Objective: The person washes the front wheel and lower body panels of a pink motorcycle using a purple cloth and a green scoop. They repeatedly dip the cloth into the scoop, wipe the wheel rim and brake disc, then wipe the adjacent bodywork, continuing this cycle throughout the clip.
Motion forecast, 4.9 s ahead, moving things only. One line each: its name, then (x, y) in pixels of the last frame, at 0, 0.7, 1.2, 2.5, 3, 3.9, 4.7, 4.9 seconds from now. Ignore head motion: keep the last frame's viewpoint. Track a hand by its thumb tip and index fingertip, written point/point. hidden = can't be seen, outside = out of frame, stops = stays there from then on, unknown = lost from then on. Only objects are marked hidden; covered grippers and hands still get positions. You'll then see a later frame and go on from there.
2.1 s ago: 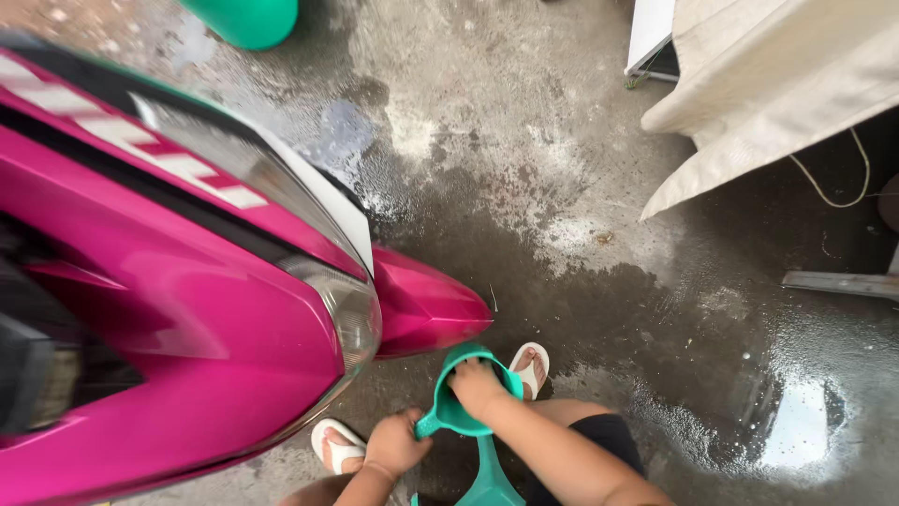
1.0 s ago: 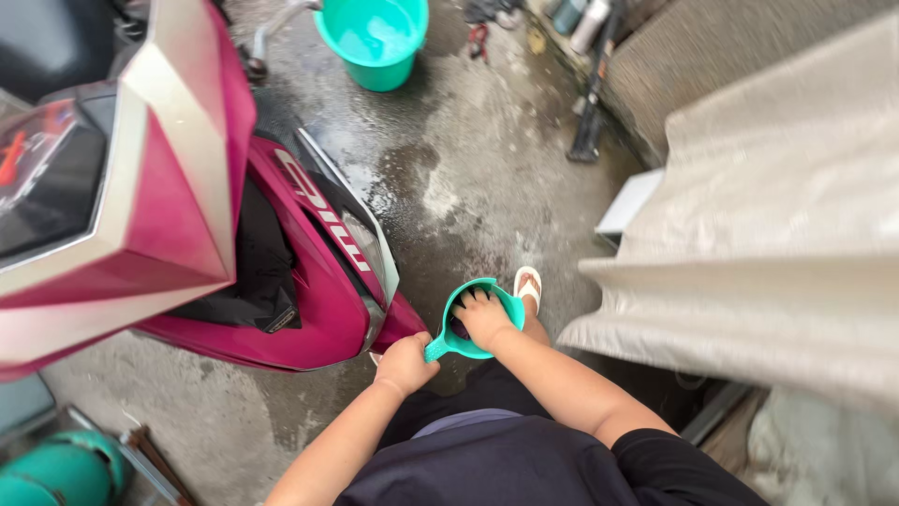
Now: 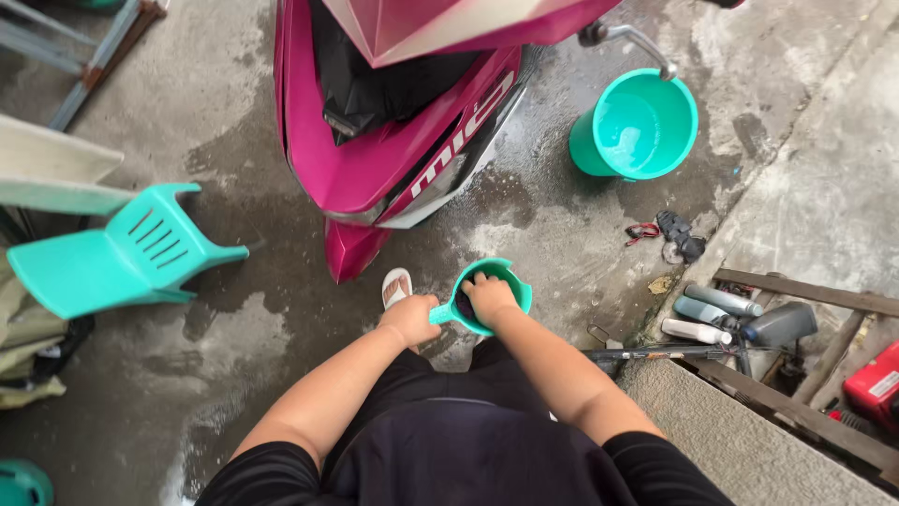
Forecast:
green plastic scoop: (486, 298) (466, 281) (457, 249) (445, 226) (415, 235) (388, 232) stops
dark purple cloth: (468, 299) (470, 288) (457, 254) (407, 168) (391, 188) (340, 251) (347, 241) (339, 258)
left hand: (435, 327)/(435, 312) (448, 335)/(444, 323) (439, 284)/(436, 277) (433, 259)/(427, 255) (416, 259)/(401, 253) (317, 263)/(296, 268) (310, 262)/(285, 265) (307, 261)/(283, 264)
right hand: (475, 303)/(467, 287) (489, 296)/(469, 282) (465, 247)/(450, 242) (401, 139)/(399, 112) (393, 170)/(389, 163) (338, 243)/(336, 236) (334, 221)/(332, 214) (325, 239)/(321, 242)

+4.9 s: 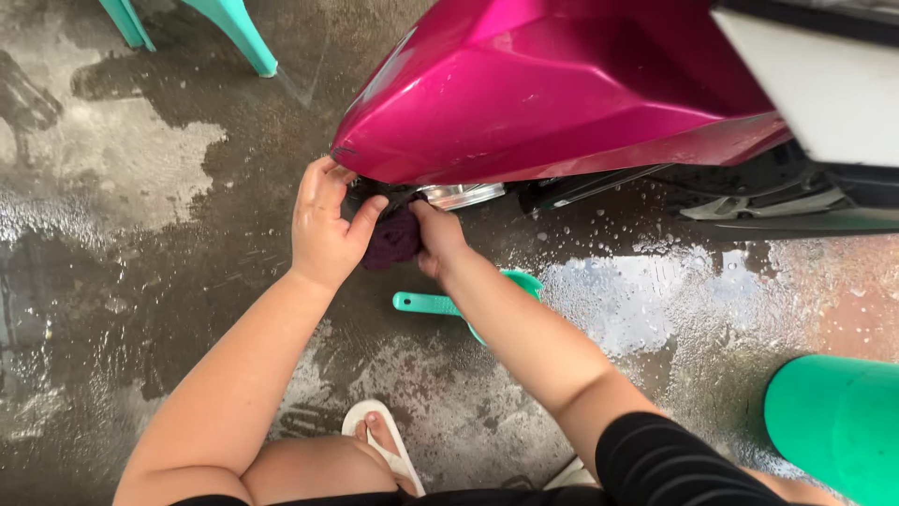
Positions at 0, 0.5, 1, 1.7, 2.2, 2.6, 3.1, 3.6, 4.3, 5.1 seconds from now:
dark purple cloth: (395, 236) (463, 241) (427, 253) (452, 242) (473, 206) (478, 197) (482, 190) (493, 195) (522, 184) (508, 184)
left hand: (383, 196)/(358, 159) (436, 205)/(387, 126) (460, 205)/(421, 153) (439, 222)/(385, 154) (424, 259)/(445, 231) (412, 262)/(439, 227) (409, 262)/(436, 222) stops
right hand: (414, 203)/(406, 200) (497, 206)/(461, 194) (442, 212)/(432, 209) (451, 230)/(461, 213) (462, 228)/(473, 212) (466, 215)/(476, 206) (471, 181)/(479, 174) (482, 200)/(495, 180) (491, 221)/(509, 187) (507, 189)/(515, 167)

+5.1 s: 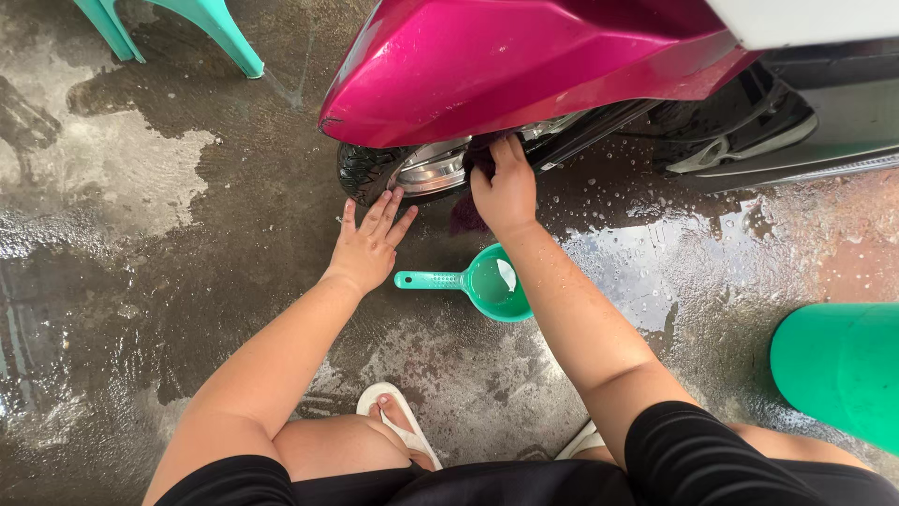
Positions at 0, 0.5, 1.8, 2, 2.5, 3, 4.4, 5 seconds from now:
dark purple cloth: (480, 160) (484, 145) (458, 147) (400, 168) (447, 158) (457, 162) (457, 161) (425, 180)
left hand: (391, 251)/(413, 204) (395, 250)/(415, 203) (376, 246)/(394, 199) (380, 238)/(387, 197) (395, 244)/(405, 228) (397, 246)/(400, 228) (393, 231)/(391, 216) (390, 231)/(388, 217)
right hand: (480, 165)/(485, 143) (474, 156)/(483, 138) (448, 178)/(454, 159) (397, 197)/(402, 187) (428, 187)/(438, 173) (448, 190)/(457, 173) (447, 155)/(457, 142) (420, 179)/(430, 164)

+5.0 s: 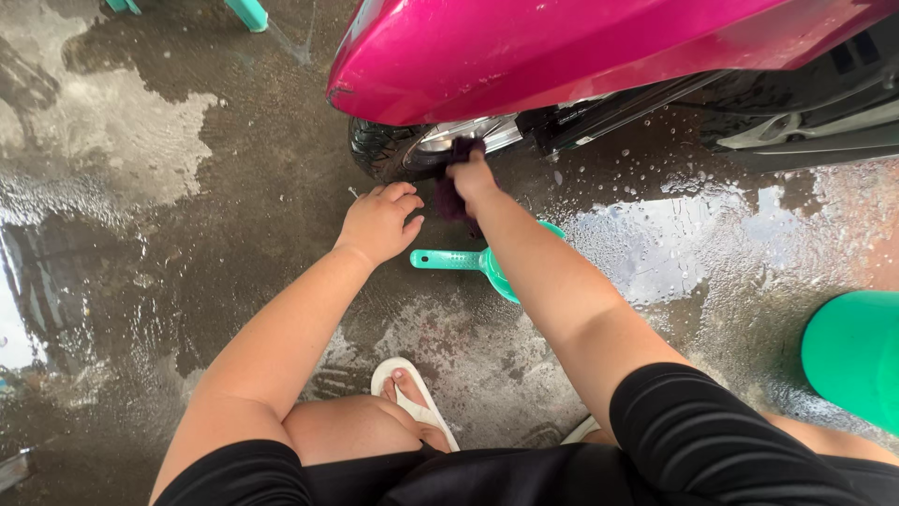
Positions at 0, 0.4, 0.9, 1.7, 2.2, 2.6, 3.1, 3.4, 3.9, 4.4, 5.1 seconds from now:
dark purple cloth: (455, 171) (466, 198) (477, 208) (489, 192) (495, 185) (497, 187) (500, 190) (502, 192) (545, 176) (521, 186) (519, 174)
left hand: (417, 219)/(416, 205) (441, 232)/(432, 191) (464, 216)/(477, 189) (421, 233)/(430, 227) (440, 230)/(445, 232) (438, 228)/(443, 229) (441, 224)/(444, 226) (449, 228)/(450, 228) (441, 220)/(444, 220) (452, 228)/(451, 230) (456, 221)/(467, 223)
right hand: (450, 170)/(461, 155) (459, 192)/(456, 172) (512, 200)/(501, 193) (582, 132)/(590, 115) (481, 182)/(494, 183) (532, 153)/(546, 147) (530, 174)/(554, 154) (494, 187)/(501, 180) (549, 168)/(562, 156) (513, 183)/(514, 173) (500, 192)/(517, 177)

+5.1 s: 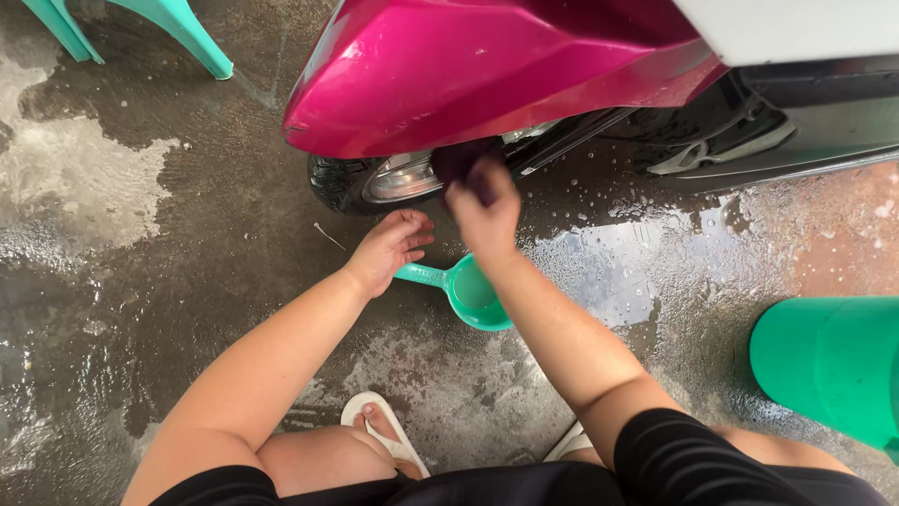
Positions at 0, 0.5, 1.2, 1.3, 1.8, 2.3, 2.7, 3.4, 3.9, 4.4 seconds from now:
dark purple cloth: (469, 164) (452, 226) (442, 200) (421, 181) (452, 171) (467, 166) (489, 180) (494, 197) (470, 189) (489, 195)
left hand: (412, 218)/(423, 218) (401, 209)/(419, 209) (418, 177)/(437, 174) (405, 158)/(417, 151) (461, 166)/(451, 152) (475, 173)/(462, 155) (503, 152)/(499, 132) (475, 172)/(459, 153) (478, 181)/(470, 152) (473, 162)/(458, 146)
right hand: (452, 184)/(468, 168) (500, 210)/(519, 148) (490, 192)/(503, 154) (473, 214)/(486, 174) (478, 264)/(480, 225) (467, 238)/(485, 206) (435, 210)/(446, 197) (533, 195)/(531, 186) (467, 214)/(490, 169) (516, 223)/(529, 208)

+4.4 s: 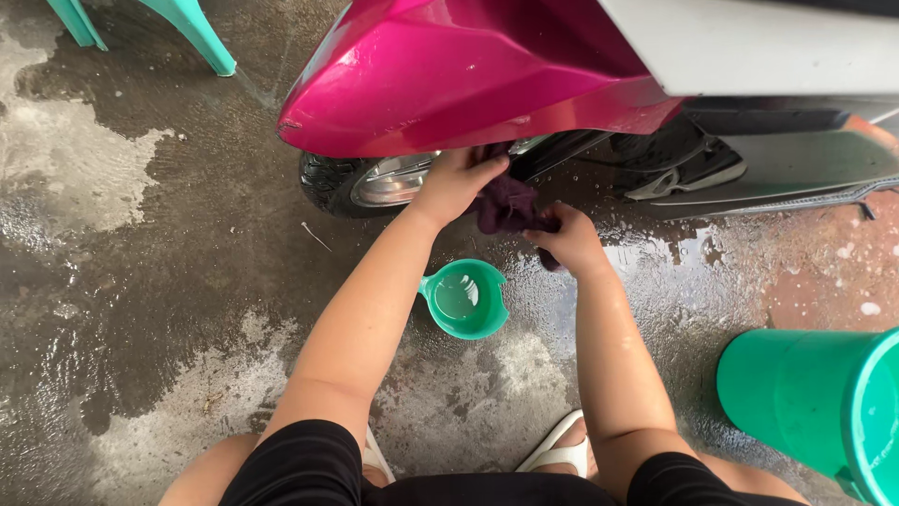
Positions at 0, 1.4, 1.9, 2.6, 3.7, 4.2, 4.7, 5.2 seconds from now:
dark purple cloth: (507, 205) (551, 197) (539, 226) (483, 231) hidden hidden (511, 236) (458, 190)
left hand: (501, 170)/(486, 153) (505, 232)/(507, 204) (528, 239)/(503, 225) (490, 221)/(499, 203) (494, 204)/(502, 204) (496, 216)/(497, 217) (511, 213)/(505, 215) (436, 163)/(435, 156)
right hand: (527, 237)/(540, 225) (561, 205)/(547, 188) (577, 192)/(551, 193) (499, 245)/(492, 219) (532, 153)/(537, 151) (537, 163)/(543, 154) (504, 243)/(518, 219) (462, 165)/(479, 144)

